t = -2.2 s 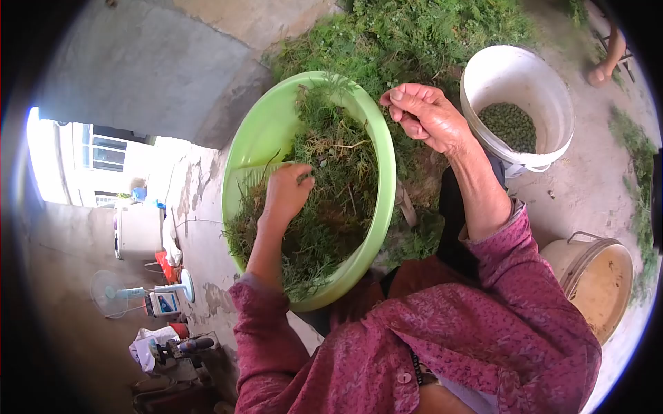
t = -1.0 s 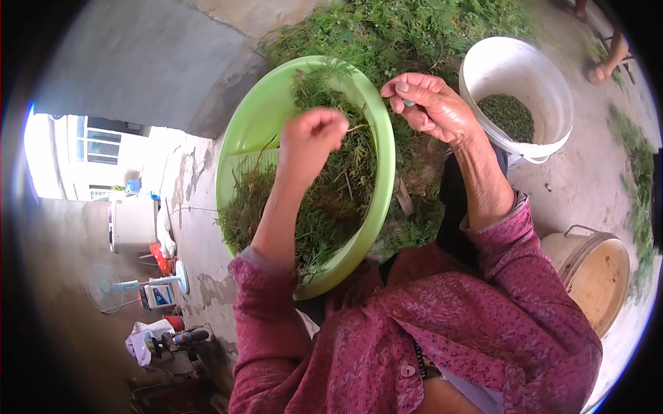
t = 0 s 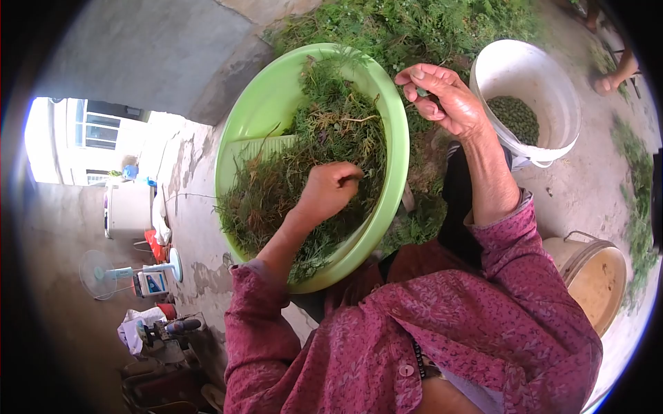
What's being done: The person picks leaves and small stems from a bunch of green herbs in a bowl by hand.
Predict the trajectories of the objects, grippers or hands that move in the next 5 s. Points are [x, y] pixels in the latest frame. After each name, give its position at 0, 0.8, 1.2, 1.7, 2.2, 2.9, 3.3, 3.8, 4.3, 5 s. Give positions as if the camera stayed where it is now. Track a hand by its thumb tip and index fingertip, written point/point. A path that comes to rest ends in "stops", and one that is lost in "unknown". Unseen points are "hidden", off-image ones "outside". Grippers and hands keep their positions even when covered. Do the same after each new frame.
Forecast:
small handful of green seed cones: [428, 90] [430, 89] [429, 93] [336, 196] hidden hidden hidden hidden hidden hidden
left hand: [355, 181]/[357, 174] [337, 166]/[339, 171] [321, 167]/[329, 163] [323, 186]/[315, 151] [239, 225]/[230, 207] [211, 230]/[203, 217] [241, 223]/[238, 213] stops

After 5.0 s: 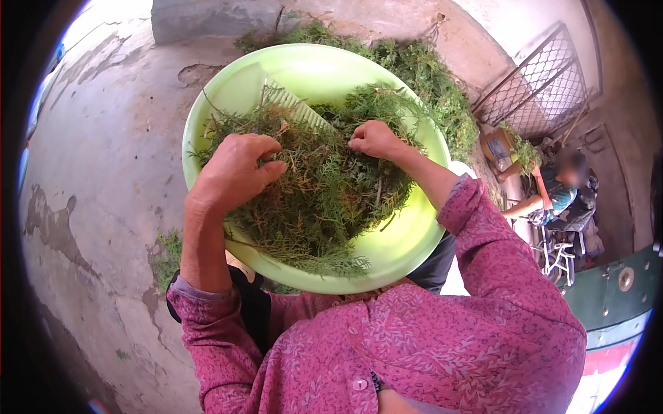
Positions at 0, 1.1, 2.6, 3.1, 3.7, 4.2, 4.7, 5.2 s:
right hand: [353, 148]/[354, 147] [355, 167]/[357, 161] [353, 136]/[353, 134] [366, 123]/[362, 130] [502, 151]/[511, 146] [387, 177]/[389, 169] [361, 159]/[360, 158] [360, 151]/[362, 155]

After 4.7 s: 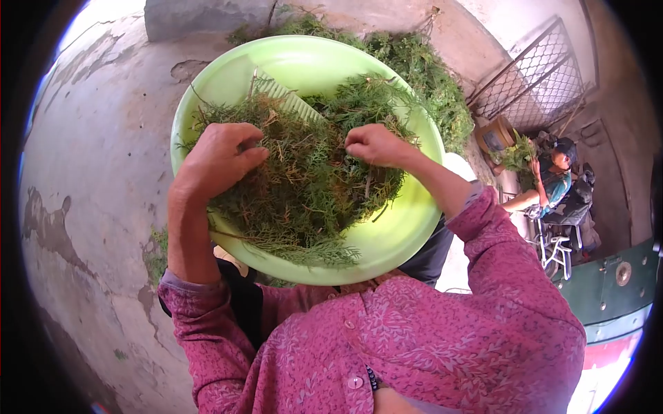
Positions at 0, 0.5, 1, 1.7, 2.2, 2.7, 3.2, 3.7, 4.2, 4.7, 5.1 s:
small handful of green seed cones: hidden hidden [358, 148] [344, 132] [329, 116] hidden hidden hidden hidden hidden [337, 157]
green cypress sprig with pale cones: hidden hidden hidden hidden hidden hidden hidden hidden [323, 156] [314, 164] [311, 169]
left hand: [262, 155]/[258, 141] [261, 155]/[256, 141] [262, 155]/[257, 141] [316, 172]/[316, 147] [305, 156]/[297, 161] [301, 169]/[297, 153] [301, 173]/[296, 157] [302, 176]/[295, 161] [309, 169]/[319, 142] [298, 164]/[305, 144] [289, 167]/[291, 155]
right hand: [351, 149]/[351, 147] [350, 141]/[353, 144] [359, 134]/[356, 136] [320, 140]/[311, 147] [330, 102]/[323, 104] [357, 169]/[360, 164] [357, 166]/[358, 164] [357, 177]/[358, 169] [328, 153]/[337, 150] [326, 152]/[326, 149] [313, 140]/[315, 151]

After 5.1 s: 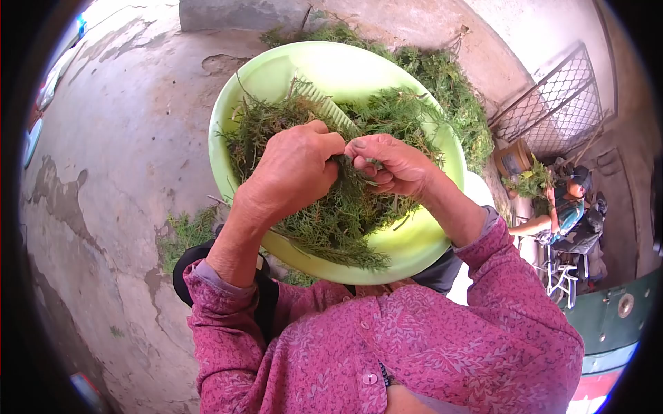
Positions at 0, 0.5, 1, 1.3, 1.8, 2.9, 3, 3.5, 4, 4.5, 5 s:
small handful of green seed cones: [375, 164] [384, 150] [394, 135] [396, 159] [377, 134] hidden hidden [391, 132] hidden hidden hidden
green cypress sprig with pale cones: [349, 172] [347, 174] [352, 166] [346, 148] [337, 138] [334, 125] [329, 118] [315, 110] [327, 116] [326, 118] [332, 121]
left hand: [328, 167]/[332, 156] [327, 162]/[329, 152] [330, 164]/[327, 160] [317, 139]/[314, 145] [322, 144]/[319, 149] [332, 147]/[318, 155] [331, 145]/[317, 155] [309, 108]/[316, 117] [321, 120]/[323, 124] [320, 122]/[324, 126] [328, 134]/[325, 143]
right hand: [354, 144]/[355, 156] [344, 154]/[347, 159] [401, 130]/[387, 137] [377, 135]/[370, 137] [347, 148]/[350, 146] [346, 131]/[351, 125] [342, 129]/[345, 121] [391, 116]/[378, 114] [347, 139]/[329, 127] [339, 132]/[337, 131] [352, 118]/[351, 126]

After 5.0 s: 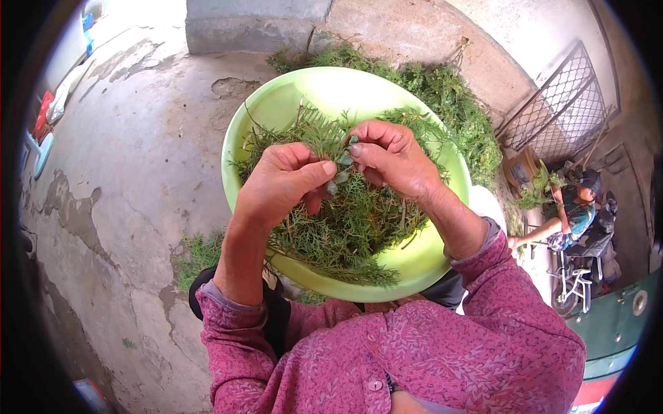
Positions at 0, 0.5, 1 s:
green cypress sprig with pale cones: [335, 152] [329, 149] [321, 149]
left hand: [331, 164]/[329, 173] [324, 160]/[318, 176] [316, 154]/[312, 168]
right hand: [352, 149]/[353, 155] [353, 132]/[353, 130] [338, 153]/[328, 148]

